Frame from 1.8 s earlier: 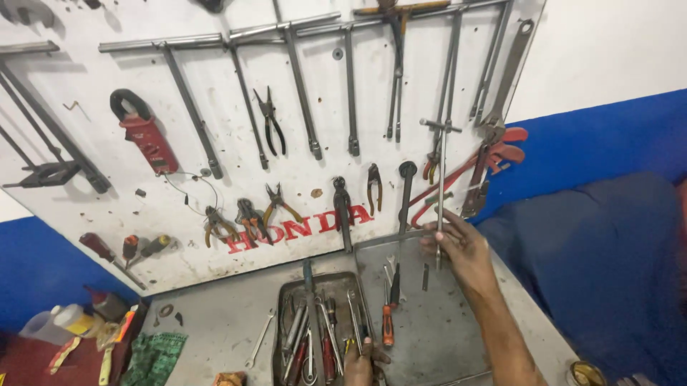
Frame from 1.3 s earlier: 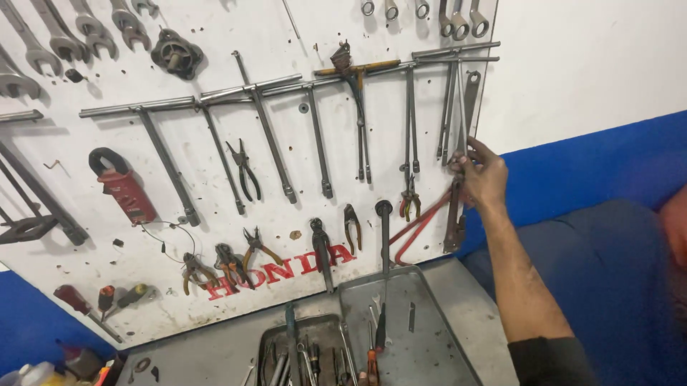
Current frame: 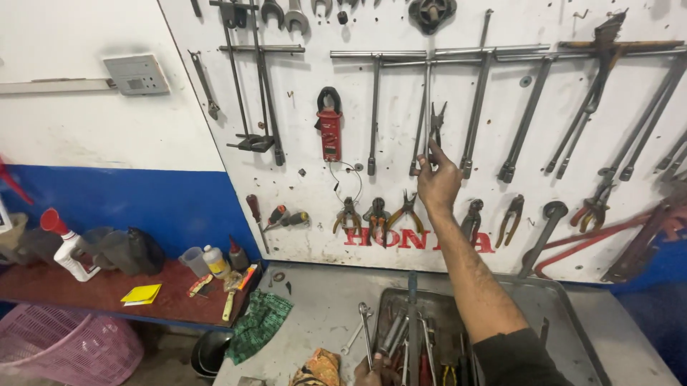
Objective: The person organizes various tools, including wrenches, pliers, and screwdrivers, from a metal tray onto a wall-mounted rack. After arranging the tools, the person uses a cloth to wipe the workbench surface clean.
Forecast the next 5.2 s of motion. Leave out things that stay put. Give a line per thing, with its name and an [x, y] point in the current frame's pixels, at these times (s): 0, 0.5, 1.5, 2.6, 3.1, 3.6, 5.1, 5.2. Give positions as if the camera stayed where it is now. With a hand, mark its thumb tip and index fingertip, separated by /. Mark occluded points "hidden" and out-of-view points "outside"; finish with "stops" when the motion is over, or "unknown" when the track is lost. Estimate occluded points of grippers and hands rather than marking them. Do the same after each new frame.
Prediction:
chrome T-handle socket wrench: [426, 107] [420, 148] hidden hidden hidden hidden hidden hidden
long steel ring wrench: [366, 335] [354, 353] [350, 370] [350, 370] [346, 348] [348, 366] stops
large dark red screwdriver: [422, 374] [422, 374] [422, 374] [422, 374] [422, 374] [422, 374] [391, 310] [381, 313]
short dark red screwdriver: [389, 372] [389, 372] [389, 372] [389, 372] [330, 340] [292, 350] [392, 311] [383, 312]
orange-handled screwdriver: [490, 362] [490, 362] [490, 362] [490, 362] [490, 362] [490, 362] [492, 329] [494, 325]
long thin tubular socket wrench: [389, 352] [389, 352] [389, 352] [390, 372] outside outside outside outside
thick tubular socket wrench: [393, 332] [393, 332] [392, 322] [390, 353] [365, 353] hidden outside outside
left hand: [378, 348]/[388, 359] [359, 355]/[370, 366] [354, 370]/[361, 378] [344, 367]/[344, 365] [348, 339]/[343, 337] [300, 360]/[297, 358] [408, 300]/[403, 295] [395, 300]/[392, 297]
right hand: [425, 157]/[432, 138] [421, 227]/[420, 218] [385, 340]/[380, 342] [393, 362]/[393, 356] [354, 362]/[349, 347] outside [488, 333]/[501, 327] [494, 333]/[506, 325]

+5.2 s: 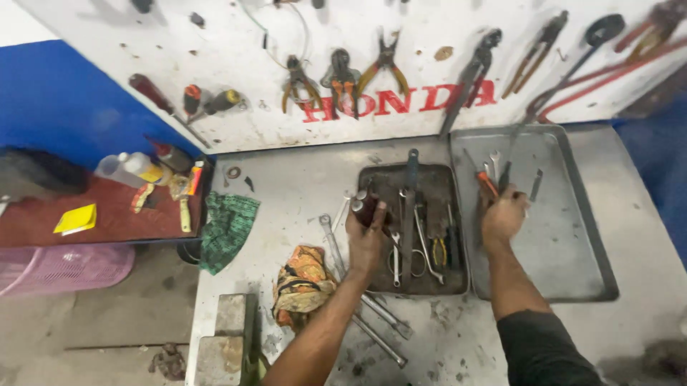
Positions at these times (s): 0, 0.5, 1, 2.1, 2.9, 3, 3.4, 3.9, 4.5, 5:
large dark red screwdriver: [363, 206] [310, 243] [208, 215] [125, 152] [167, 184] [164, 183] [160, 186] [157, 188] [178, 186] [181, 189]
short dark red screwdriver: [366, 211] [311, 244] hidden hidden hidden hidden [179, 204] [178, 205] hidden hidden
orange-handled screwdriver: [486, 184] [430, 211] [218, 180] [133, 121] [184, 156] [182, 156] [180, 162] [182, 162] [220, 125] [204, 79]
black screwdriver with red cap: [503, 177] [412, 197] [237, 189] [161, 129] [216, 159] [217, 160] [209, 91] [192, 83] [193, 90] [193, 90]
black screwdriver with yellow cap: [220, 103] [220, 103] [220, 103] [169, 96] [163, 96] stops
left hand: [380, 203]/[375, 199] [330, 244]/[323, 221] [238, 215]/[208, 175] [146, 142]/[142, 130] [194, 172]/[176, 161] [193, 173]/[174, 165] [175, 172]/[172, 166] [176, 175]/[176, 168] [192, 167]/[201, 167] [196, 172]/[201, 169]
right hand: [490, 199]/[505, 190] [422, 232]/[429, 201] [213, 198]/[210, 171] [136, 95]/[128, 78] [178, 168]/[182, 150] [183, 168]/[188, 151] [146, 82]/[151, 70] [137, 78]/[134, 59] [189, 121]/[191, 98] [170, 86]/[164, 61]

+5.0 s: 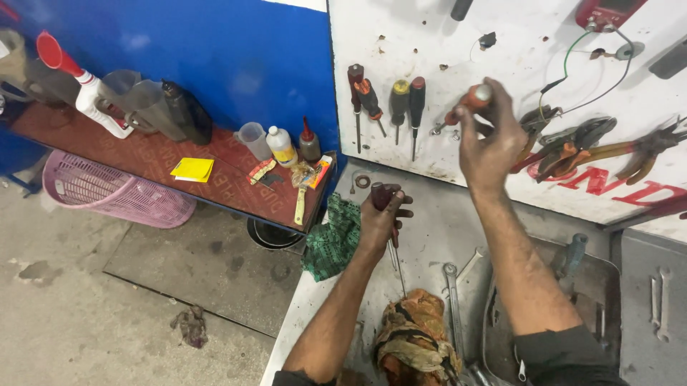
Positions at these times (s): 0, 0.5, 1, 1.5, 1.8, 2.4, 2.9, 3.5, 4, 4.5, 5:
large dark red screwdriver: [383, 206] [387, 209] [377, 216] [390, 211] [401, 211] [551, 112] [472, 118] [479, 121] stops
short dark red screwdriver: hidden hidden hidden [384, 205] [396, 204] [384, 205] [390, 203] [540, 296] [624, 350] [479, 213] [463, 101]
orange-handled screwdriver: [468, 105] [396, 120] [447, 109] [430, 110] stops
left hand: [401, 193]/[397, 187] [405, 197]/[402, 194] [393, 204]/[392, 201] [404, 190]/[405, 184] [423, 181]/[423, 179] [395, 196]/[393, 189] [406, 194]/[400, 185] [571, 323]/[558, 286] outside/[639, 363] [515, 229]/[494, 208] [487, 111]/[474, 89]
right hand: [459, 107]/[485, 83] [392, 125]/[395, 100] [446, 113]/[459, 83] [444, 137]/[456, 120] [414, 210]/[414, 186] [552, 105]/[596, 85] [468, 120]/[493, 107] [551, 315]/[563, 299] outside/[682, 371] [534, 283]/[529, 271] [522, 280]/[513, 275]

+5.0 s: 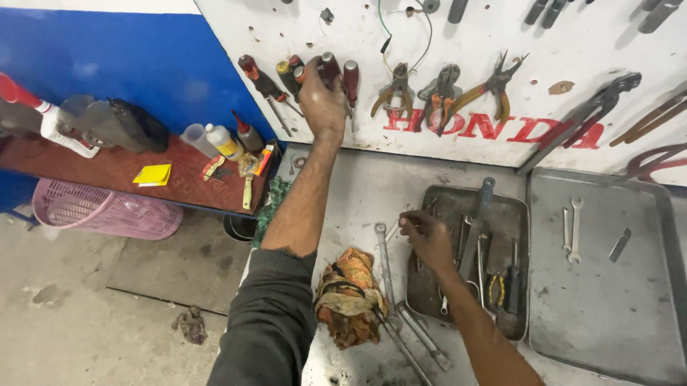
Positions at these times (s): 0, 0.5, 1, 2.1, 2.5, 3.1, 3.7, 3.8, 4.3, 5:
short dark red screwdriver: [332, 73] [339, 92] [337, 97] [343, 98] stops
offset double ring spanner: [480, 273] [480, 273] [480, 273] [480, 273] [474, 254] [484, 262] [643, 279] outside hidden hidden
flat file with blue handle: [473, 231] [473, 231] [473, 231] [473, 231] [465, 230] [454, 237] stops
left hand: [339, 78]/[321, 60] [337, 101]/[331, 68] [345, 112]/[342, 80] [462, 255]/[452, 251] [461, 258]/[445, 259] [471, 272]/[461, 266] [643, 285]/[622, 270] outside unknown
right hand: [402, 221]/[401, 219] [413, 238]/[413, 233] [434, 253]/[439, 248] [488, 229]/[504, 220] [482, 264]/[487, 256] [486, 259]/[490, 255] outside outside unknown

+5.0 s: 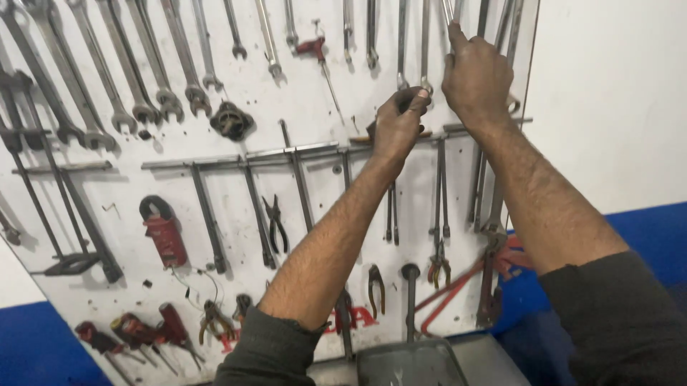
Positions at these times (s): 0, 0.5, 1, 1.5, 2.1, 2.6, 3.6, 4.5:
pair of small open-end wrenches: outside outside outside outside outside outside [323, 352] outside
short flat metal blade: outside outside outside outside outside [378, 372] [347, 306] hidden
left hand: [424, 93]/[423, 93] [371, 372]/[369, 369] outside outside outside outside [318, 321]/[329, 328] outside
right hand: [450, 61]/[453, 26] [431, 367]/[433, 361] outside outside outside [381, 357]/[385, 355] [344, 293]/[346, 293] outside

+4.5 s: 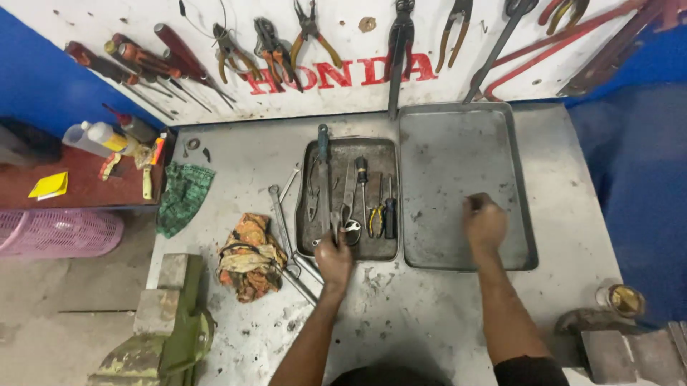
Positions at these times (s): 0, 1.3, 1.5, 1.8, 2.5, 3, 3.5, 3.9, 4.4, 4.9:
pair of small open-end wrenches: [337, 236] [319, 195] [361, 190] [403, 183] [417, 207] [450, 192] [457, 210] [474, 198] [465, 195] [465, 195]
small dark metal tool tray: [348, 199] [380, 178] [421, 182] [459, 181] [511, 171] stops
large grey metal tray: [465, 187] [465, 187] [465, 187] [465, 187] [480, 204] [511, 196] [511, 187] stops
left hand: [346, 230]/[343, 238] [321, 200]/[318, 202] [365, 197]/[360, 201] [408, 187]/[400, 187] [425, 211]/[420, 210] [457, 199]/[449, 195] [478, 195]/[469, 189] [476, 213]/[466, 207] [389, 249]/[389, 245] [230, 262]/[214, 251]
right hand: [466, 200]/[473, 201] [421, 244]/[414, 249] [464, 242]/[453, 251] [503, 231]/[491, 240] [567, 248]/[557, 238] [600, 242]/[598, 251] [487, 214]/[488, 219] [485, 215]/[486, 220] [426, 234]/[430, 233] [297, 279]/[299, 272]

